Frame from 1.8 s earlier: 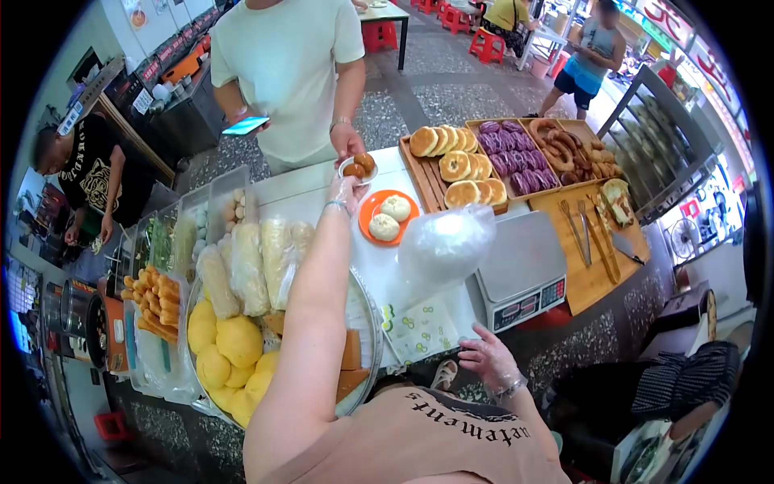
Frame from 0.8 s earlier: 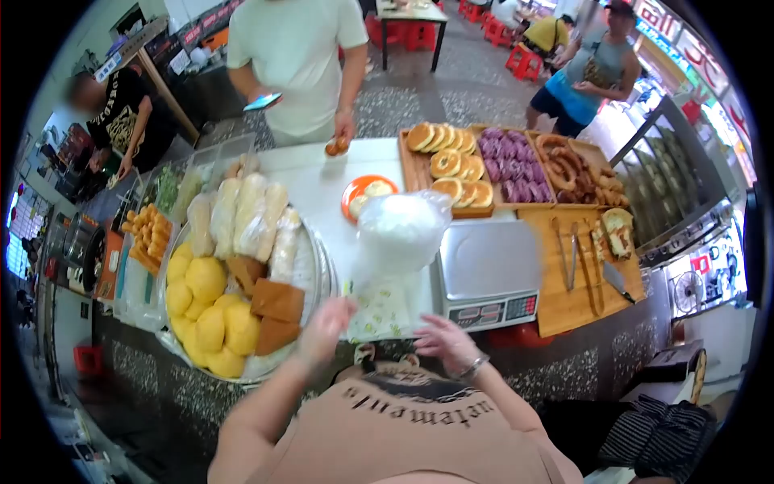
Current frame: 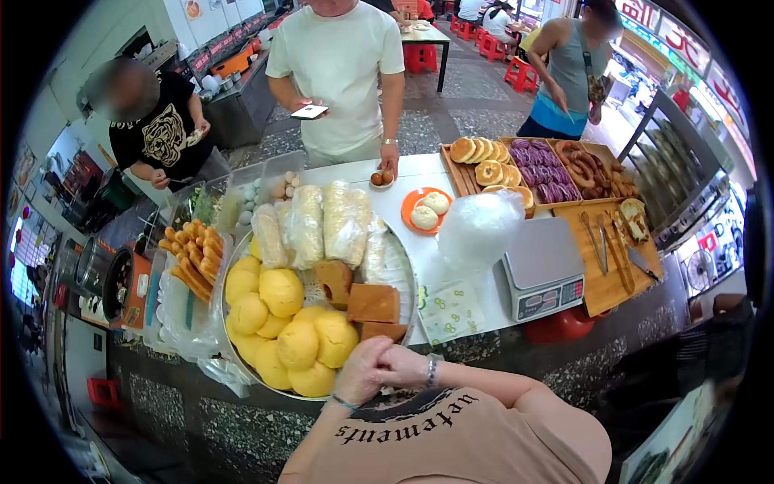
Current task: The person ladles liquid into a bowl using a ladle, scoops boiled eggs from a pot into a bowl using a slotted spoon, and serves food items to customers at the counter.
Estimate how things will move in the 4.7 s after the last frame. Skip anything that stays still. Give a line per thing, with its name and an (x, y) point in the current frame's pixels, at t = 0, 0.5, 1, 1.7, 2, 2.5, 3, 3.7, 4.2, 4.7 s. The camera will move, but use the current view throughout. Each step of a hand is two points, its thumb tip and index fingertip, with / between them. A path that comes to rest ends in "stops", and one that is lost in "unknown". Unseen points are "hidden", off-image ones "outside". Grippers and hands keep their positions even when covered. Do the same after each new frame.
left hand: (385, 365)/(385, 340) (375, 346)/(383, 334) (362, 330)/(354, 309) (431, 358)/(444, 347) (429, 357)/(440, 343) (435, 361)/(441, 335) (417, 329)/(408, 306) (355, 309)/(360, 287) (367, 341)/(366, 321) (442, 353)/(457, 345)
right hand: (370, 378)/(372, 370) (357, 346)/(360, 365) (398, 350)/(388, 310) (401, 379)/(384, 357) (403, 375)/(395, 356) (408, 379)/(391, 354) (405, 352)/(396, 313) (384, 393)/(381, 387) (419, 371)/(422, 375) (433, 354)/(430, 377)

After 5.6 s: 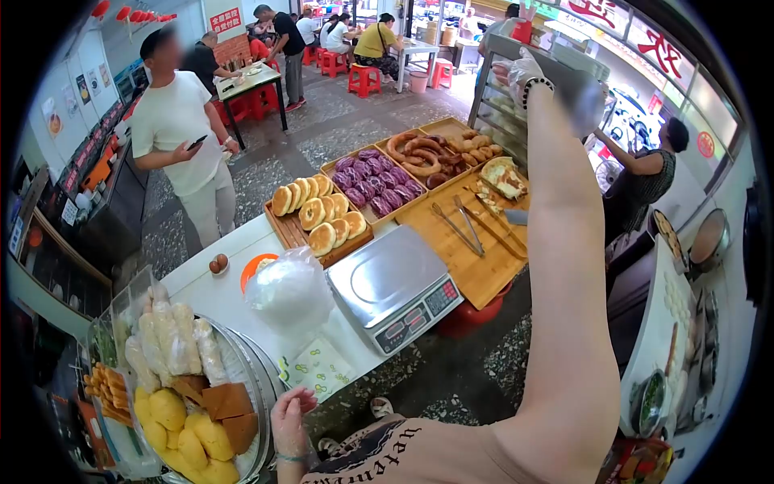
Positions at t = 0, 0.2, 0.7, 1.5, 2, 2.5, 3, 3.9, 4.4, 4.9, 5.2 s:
left hand: (294, 400)/(304, 391) (291, 394)/(299, 386) (270, 407)/(277, 400) (261, 422)/(266, 413) (270, 414)/(273, 405) (270, 419)/(274, 410) (259, 418)/(265, 409) (324, 409)/(336, 408) (302, 399)/(312, 414) (313, 400)/(325, 402) (317, 400)/(327, 399)
right hand: (524, 44)/(498, 63) (517, 42)/(492, 62) (472, 71)/(475, 69) (261, 321)/(269, 319) (259, 298)/(264, 297) (254, 289)/(260, 288) (193, 334)/(187, 318) (320, 413)/(310, 405) (310, 401)/(298, 404) (310, 410)/(304, 407) (312, 407)/(309, 408)

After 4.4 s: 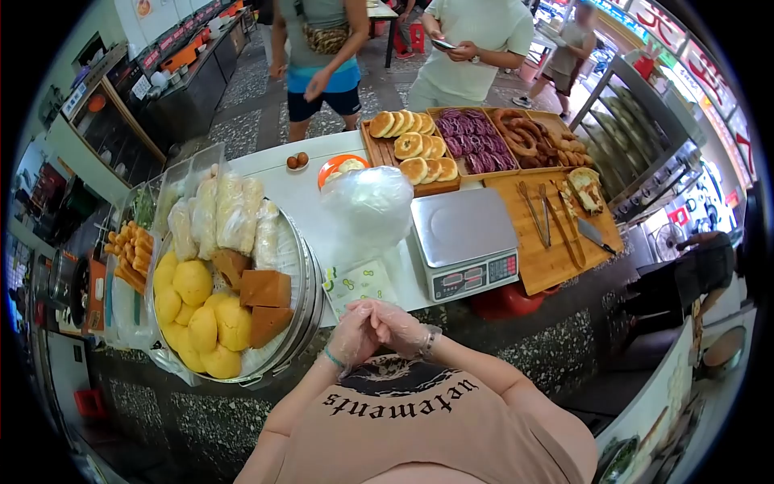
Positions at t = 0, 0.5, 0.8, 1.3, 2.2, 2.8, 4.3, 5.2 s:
left hand: (370, 303)/(373, 322) (375, 310)/(386, 316) (379, 311)/(390, 313) (380, 310)/(390, 313) (382, 313)/(385, 330) (376, 314)/(388, 320) (104, 402)/(99, 392) (114, 299)/(114, 292)
right hand: (372, 310)/(354, 311) (369, 319)/(360, 315) (371, 317)/(366, 318) (374, 309)/(369, 318) (379, 316)/(372, 325) (375, 317)/(366, 324) (146, 441)/(153, 441) (123, 307)/(125, 289)

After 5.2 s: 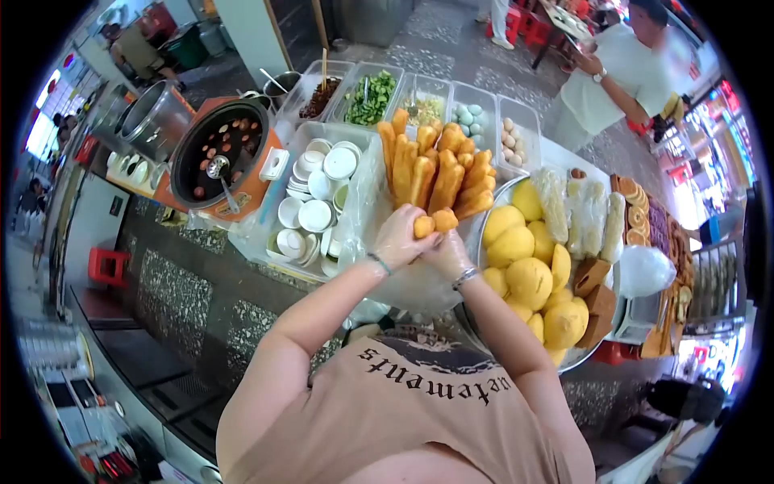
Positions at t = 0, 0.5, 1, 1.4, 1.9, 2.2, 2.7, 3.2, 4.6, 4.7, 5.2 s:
long fried dough stick: (434, 224) (392, 174) (393, 187) stops
left hand: (438, 235)/(422, 218) (399, 128)/(391, 106) (412, 140)/(417, 130) (399, 196)/(406, 163) (400, 278)/(391, 279) (397, 271)/(387, 274) stops
right hand: (416, 244)/(431, 218) (380, 189)/(402, 195) (422, 272)/(438, 254) (425, 286)/(432, 286) (407, 309)/(420, 299) stops

